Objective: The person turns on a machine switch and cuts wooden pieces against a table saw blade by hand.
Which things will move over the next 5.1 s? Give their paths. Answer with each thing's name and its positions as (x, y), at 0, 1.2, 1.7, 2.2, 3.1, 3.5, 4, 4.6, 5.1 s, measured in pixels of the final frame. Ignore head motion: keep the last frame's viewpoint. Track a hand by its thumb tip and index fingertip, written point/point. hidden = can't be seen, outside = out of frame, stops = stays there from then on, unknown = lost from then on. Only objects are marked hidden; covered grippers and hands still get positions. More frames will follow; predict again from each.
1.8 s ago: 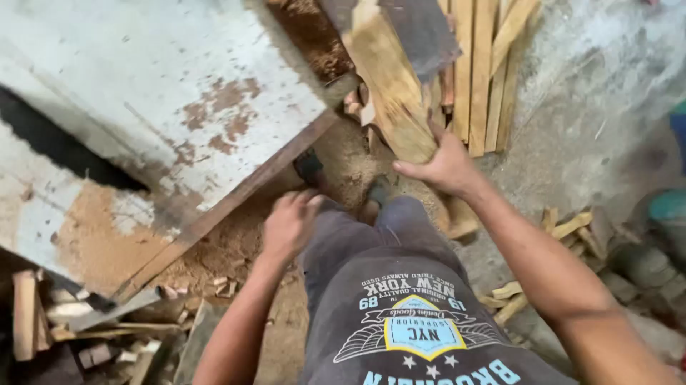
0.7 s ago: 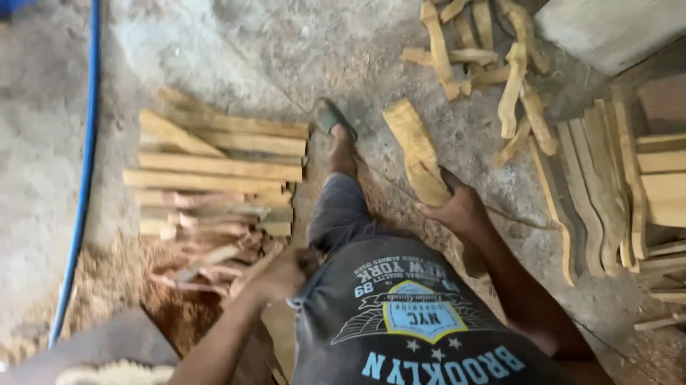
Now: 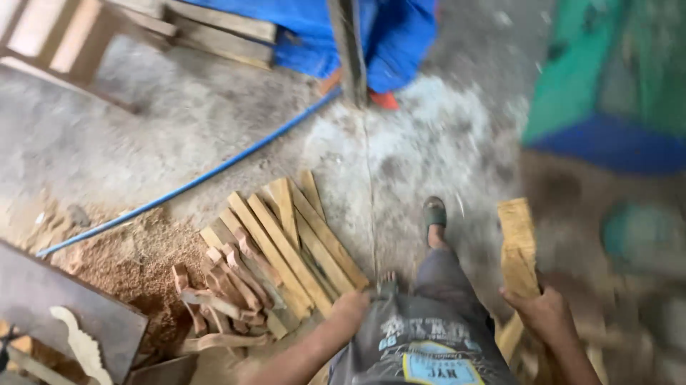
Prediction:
curved wooden furniture leg: (522, 283) (577, 185) (543, 189) (504, 193) outside outside outside (147, 363) (142, 365)
left hand: (362, 307)/(363, 307) (389, 186)/(390, 187) outside (407, 272)/(404, 269) outside outside outside (140, 380)/(120, 383) (137, 382)/(119, 381)
right hand: (503, 292)/(530, 270) (570, 210)/(578, 181) unknown

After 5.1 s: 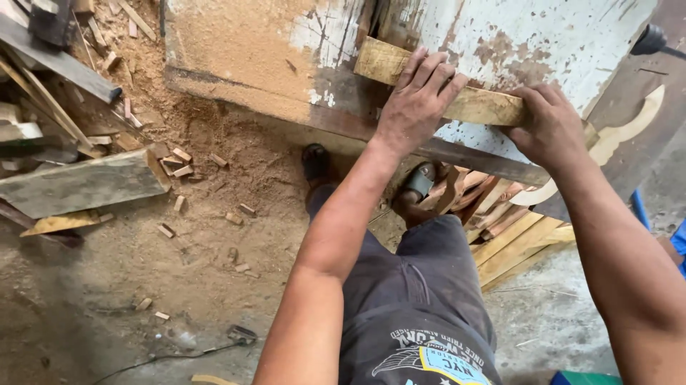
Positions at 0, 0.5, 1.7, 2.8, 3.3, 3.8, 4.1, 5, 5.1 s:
curved wooden furniture leg: (463, 102) (464, 102) (471, 100) (469, 92) (471, 92) (491, 59) (469, 137) (461, 109) (461, 101)
left hand: (436, 90)/(463, 74) (438, 89)/(465, 74) (437, 88)/(470, 72) (434, 79)/(470, 65) (435, 74)/(470, 62) unknown
right hand: (505, 128)/(517, 94) (505, 126)/(518, 95) (513, 126)/(523, 93) (516, 123)/(525, 88) (514, 120)/(527, 88) (525, 115)/(540, 91) (423, 209)/(439, 185) (517, 145)/(549, 132) (520, 144)/(550, 130)

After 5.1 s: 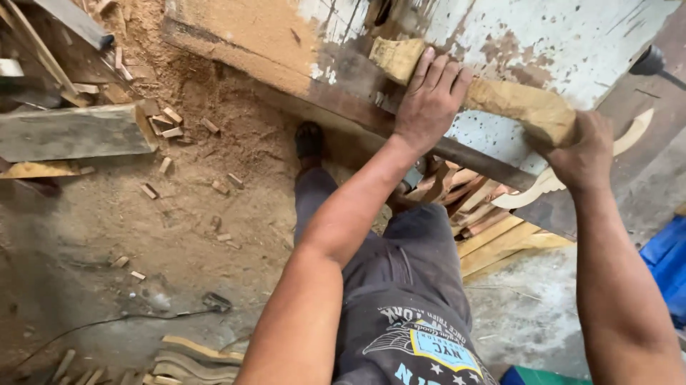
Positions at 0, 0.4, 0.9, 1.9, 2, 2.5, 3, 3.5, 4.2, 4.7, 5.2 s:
curved wooden furniture leg: (475, 94) (477, 97) (480, 90) (479, 77) (478, 77) (480, 71) (480, 77) (482, 73) (483, 67) (484, 70) (502, 48)
left hand: (453, 87)/(464, 66) (458, 93)/(469, 69) (461, 82)/(471, 57) (456, 67)/(474, 44) (457, 67)/(474, 43) (455, 62)/(474, 40) (455, 66)/(475, 43) (459, 65)/(477, 41) (460, 56)/(480, 36) (460, 59)/(479, 39) unknown
right hand: (528, 144)/(560, 132) (539, 134)/(574, 119) (540, 133)/(576, 116) (537, 127)/(571, 108) (538, 126)/(573, 107) (537, 124)/(575, 107) (539, 127)/(576, 110) (541, 126)/(575, 108) (541, 126)/(579, 108) (544, 126)/(584, 109) (552, 129)/(585, 113)

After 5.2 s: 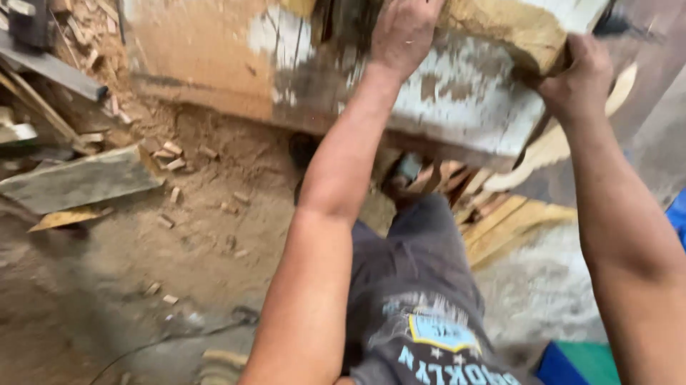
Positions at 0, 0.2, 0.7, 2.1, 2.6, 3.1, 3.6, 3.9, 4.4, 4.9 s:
curved wooden furniture leg: (461, 13) (459, 97) (450, 123) hidden hidden hidden hidden hidden hidden hidden
curved wooden furniture leg: hidden hidden hidden hidden hidden outside (435, 93) (420, 88) (423, 68) (422, 62)
thin wavy wood strip: hidden hidden hidden (103, 93) (62, 96) stops
right hand: (525, 87)/(556, 65) (520, 124)/(552, 109) (525, 157)/(547, 130) (455, 143)/(475, 108) unknown

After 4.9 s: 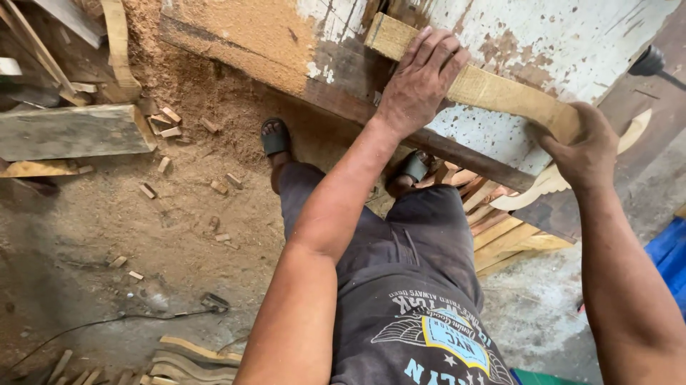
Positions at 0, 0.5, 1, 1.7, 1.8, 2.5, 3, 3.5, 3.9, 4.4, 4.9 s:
curved wooden furniture leg: (477, 88) (479, 87) (480, 86) (483, 81) (484, 79) (486, 73) (512, 137) (493, 147) (491, 135) (470, 109) (472, 94)
left hand: (439, 74)/(467, 48) (434, 74)/(469, 49) (434, 73)/(473, 45) (445, 75)/(480, 41) (454, 86)/(482, 40) (445, 65)/(486, 30) (453, 149)/(475, 122) (341, 41)/(311, 43) (462, 154)/(481, 119) (444, 98)/(454, 78) (452, 81)/(463, 63)
right hand: (537, 133)/(565, 113) (539, 134)/(565, 113) (539, 132)/(566, 111) (541, 128)/(572, 107) (542, 126)/(572, 107) (548, 122)/(576, 101) (553, 145)/(594, 139) (486, 181)/(516, 154) (507, 164)/(537, 117) (530, 158)/(562, 140) (536, 148)/(567, 128)

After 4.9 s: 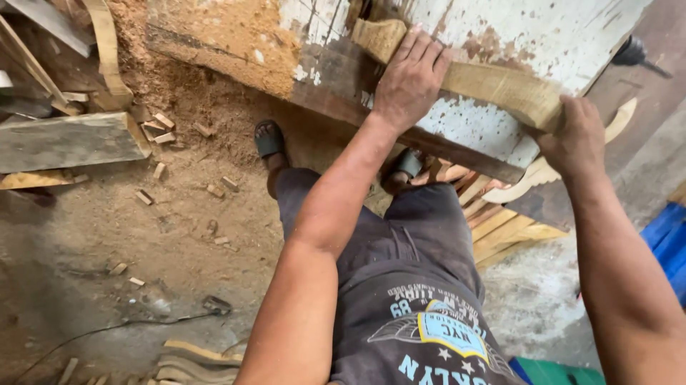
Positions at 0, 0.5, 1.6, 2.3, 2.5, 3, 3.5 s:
curved wooden furniture leg: (461, 78) (461, 75) (469, 66) (464, 73) (467, 78) (469, 66) (473, 58)
left hand: (439, 65)/(448, 45) (440, 62)/(448, 42) (438, 55)/(457, 30) (442, 61)/(452, 37) (441, 63)/(455, 39) (445, 52)/(458, 32) (449, 48)/(461, 28)
right hand: (529, 130)/(560, 108) (531, 128)/(561, 105) (542, 119)/(572, 95) (537, 125)/(570, 101) (537, 127)/(567, 104) (539, 123)/(574, 102) (541, 122)/(577, 100)

